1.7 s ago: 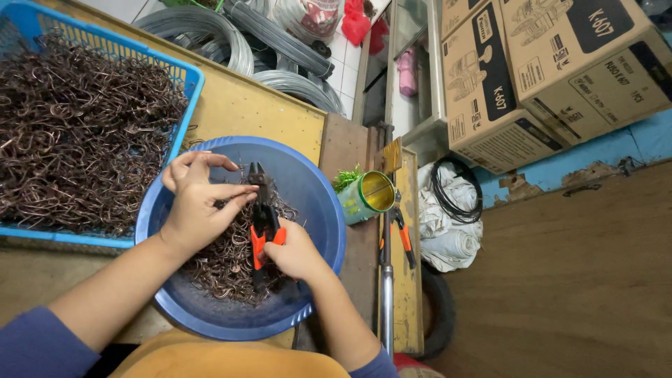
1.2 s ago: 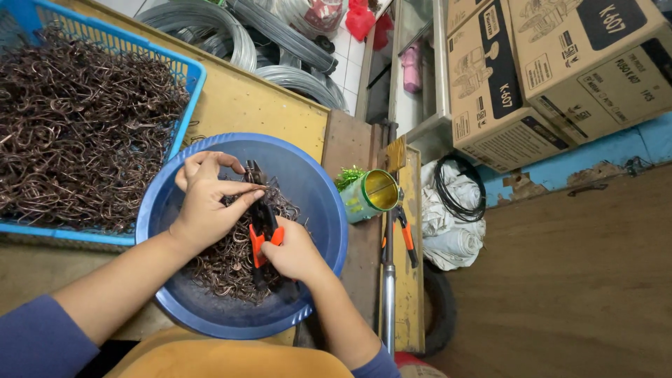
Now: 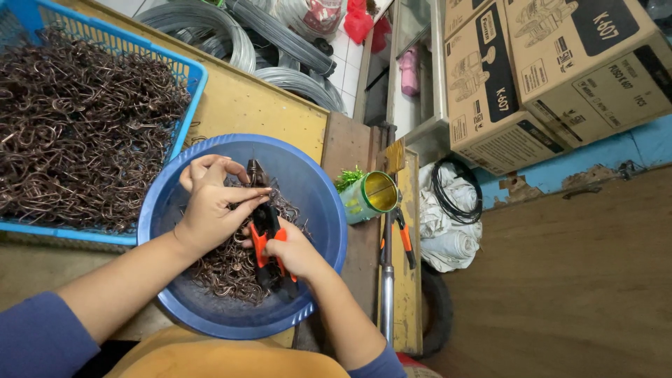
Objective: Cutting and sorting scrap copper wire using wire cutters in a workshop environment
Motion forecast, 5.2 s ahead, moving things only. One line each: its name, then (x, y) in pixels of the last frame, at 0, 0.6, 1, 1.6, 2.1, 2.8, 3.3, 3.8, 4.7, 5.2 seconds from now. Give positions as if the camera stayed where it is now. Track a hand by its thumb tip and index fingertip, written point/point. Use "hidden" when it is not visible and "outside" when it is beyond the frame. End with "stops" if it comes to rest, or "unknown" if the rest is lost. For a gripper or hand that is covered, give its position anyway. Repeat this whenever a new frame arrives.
small piece of scrap wire: (255, 181) (257, 181) (255, 181) (255, 184) (258, 183) (254, 181) (241, 177) (235, 172) (253, 178) (257, 173)
left hand: (263, 196)/(266, 190) (265, 197)/(268, 192) (265, 195)/(267, 188) (265, 198)/(269, 190) (269, 199)/(272, 191) (262, 199)/(266, 192) (253, 192)/(257, 185) (247, 187)/(249, 179) (261, 195)/(264, 187) (259, 195)/(260, 191)
right hand: (260, 252)/(248, 231) (264, 249)/(258, 240) (264, 252)/(254, 242) (270, 248)/(262, 240) (266, 253)/(253, 227) (247, 235)/(248, 223) (259, 256)/(244, 227) (257, 253)/(247, 240) (245, 239)/(250, 239) (261, 247)/(254, 233)

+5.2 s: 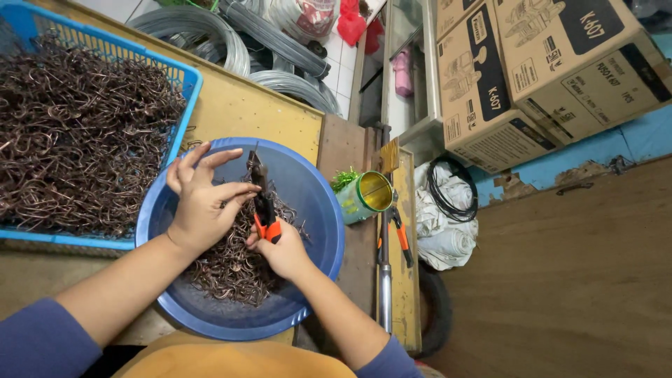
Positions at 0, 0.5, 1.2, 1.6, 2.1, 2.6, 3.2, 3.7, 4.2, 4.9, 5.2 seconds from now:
orange and black wire cutters: (264, 210) (298, 203) (297, 202) (292, 203) (293, 203) (294, 200) (293, 199) (295, 197) (300, 200) (271, 214) (271, 216)
small piece of scrap wire: hidden hidden hidden hidden (113, 121) (237, 165) (232, 191) (242, 197) (236, 192) (248, 176) (251, 172)
left hand: (254, 192)/(255, 188) (246, 188)/(246, 183) (222, 170)/(203, 130) (136, 140)/(124, 115) (110, 119)/(112, 105) (232, 184)/(230, 170) (228, 191)/(230, 182) (245, 198)/(246, 194) (235, 195)/(237, 184) (256, 196)/(255, 189) (261, 192)/(260, 187)
right hand: (257, 245)/(250, 231) (280, 234)/(276, 217) (286, 230)/(280, 222) (283, 231)/(276, 228) (285, 233)/(277, 229) (286, 231)/(281, 220) (286, 230)/(281, 215) (285, 229)/(283, 215) (279, 229)/(278, 211) (266, 257)/(261, 222) (268, 261)/(258, 227)

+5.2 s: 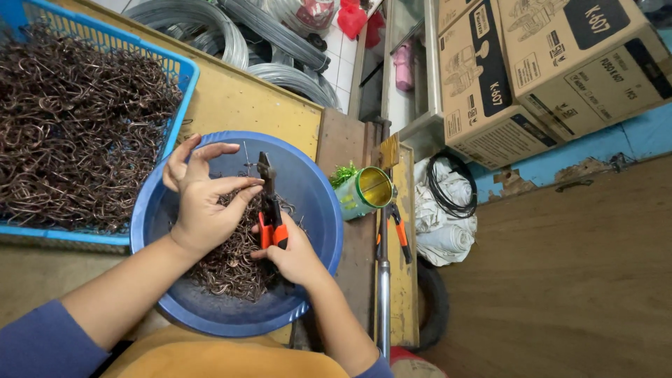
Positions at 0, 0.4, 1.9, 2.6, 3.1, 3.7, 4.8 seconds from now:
small piece of scrap wire: (249, 165) (248, 168) (248, 173) (254, 173) (255, 173) (251, 169) (252, 180)
left hand: (260, 186)/(258, 180) (261, 187)/(259, 183) (264, 190)/(266, 190) (265, 193)/(265, 194) (263, 192)/(265, 193) (255, 187)/(257, 187) (261, 195)/(261, 198)
right hand: (266, 255)/(256, 221) (263, 256)/(252, 227) (247, 243)/(253, 237) (262, 249)/(254, 231) (258, 244)/(254, 229) (251, 238)/(259, 232) (249, 236)/(253, 235)

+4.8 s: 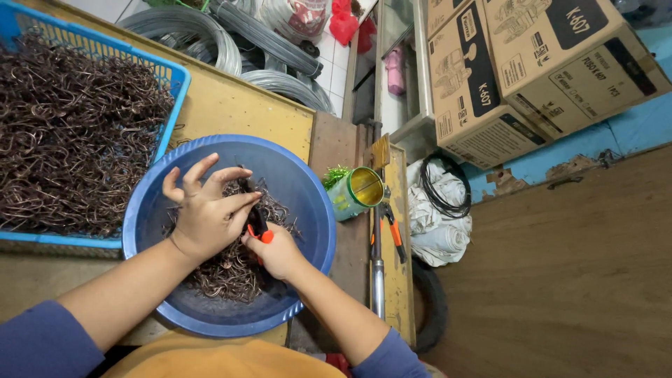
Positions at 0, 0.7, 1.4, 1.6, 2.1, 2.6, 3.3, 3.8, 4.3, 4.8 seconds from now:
orange and black wire cutters: (256, 219) (253, 216) (265, 212) (277, 211) (280, 215) (276, 217) (267, 206) (275, 188) (272, 188) (266, 191)
small piece of scrap wire: (246, 183) (242, 178) (237, 179) (232, 178) hidden hidden hidden hidden hidden hidden
left hand: (254, 197)/(255, 200) (248, 193)/(251, 196) (238, 188)/(241, 190) (236, 188)/(239, 187) (242, 201)/(241, 183) (245, 204)/(244, 186) (89, 177)/(61, 150) (102, 195)/(80, 175) (79, 161)/(74, 169) (103, 189)/(77, 182)
right hand: (245, 240)/(249, 239) (246, 233)/(251, 238) (249, 235)/(244, 228) (268, 234)/(255, 218) (264, 226)/(267, 215) (331, 192)/(269, 198) (282, 198)/(262, 229) (272, 203)/(276, 230) (264, 206)/(281, 233) (257, 209)/(276, 235)

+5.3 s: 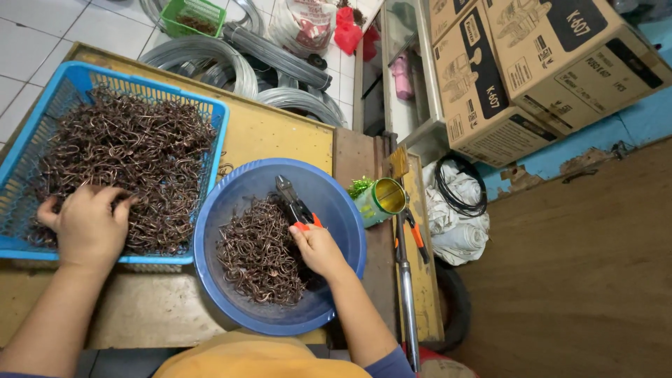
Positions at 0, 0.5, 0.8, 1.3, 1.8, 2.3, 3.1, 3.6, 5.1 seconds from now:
orange and black wire cutters: (298, 210) (299, 210) (300, 211) (299, 212) (299, 212) (299, 215) (312, 214) (285, 239) (284, 241)
small piece of scrap wire: (130, 198) (196, 184) (247, 184) (260, 231) (247, 254) (275, 232) (267, 206) stops
left hand: (124, 204)/(124, 197) (188, 182)/(197, 180) (253, 189)/(252, 175) (259, 244)/(253, 235) (248, 270)/(240, 263) (277, 236)/(281, 233) (270, 219)/(268, 213) (267, 211)/(264, 212) (275, 215)/(273, 213)
right hand: (291, 228)/(312, 251) (292, 228)/(312, 251) (293, 230)/(309, 253) (292, 234)/(307, 254) (289, 236)/(300, 253) (291, 243)/(306, 199) (308, 235)/(303, 233) (287, 261)/(285, 262) (285, 264)/(282, 264)

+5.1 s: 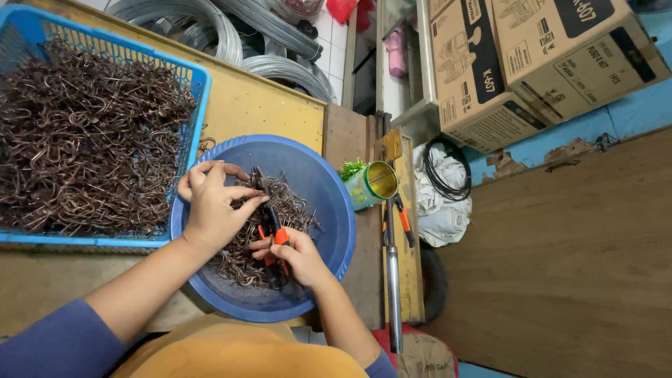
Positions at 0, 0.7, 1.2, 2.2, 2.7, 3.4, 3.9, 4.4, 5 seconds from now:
orange and black wire cutters: (270, 224) (266, 221) (265, 218) (274, 214) (277, 217) (276, 226) (280, 220) stops
small piece of scrap wire: (257, 189) (256, 188) (259, 185) (272, 183) stops
left hand: (261, 197)/(258, 194) (257, 194)/(254, 195) (260, 190)/(258, 194) (274, 186)/(269, 191) (273, 189)/(269, 193) (274, 185)/(270, 190) (278, 187)/(274, 192) (280, 191)/(278, 196) (275, 188)/(270, 191)
right hand: (271, 248)/(268, 248) (262, 254)/(267, 244) (265, 254)/(271, 246) (267, 250)/(265, 225) (269, 248)/(264, 234) (276, 216)/(258, 236) (261, 235)/(267, 236) (275, 244)/(275, 220) (279, 252)/(277, 241)

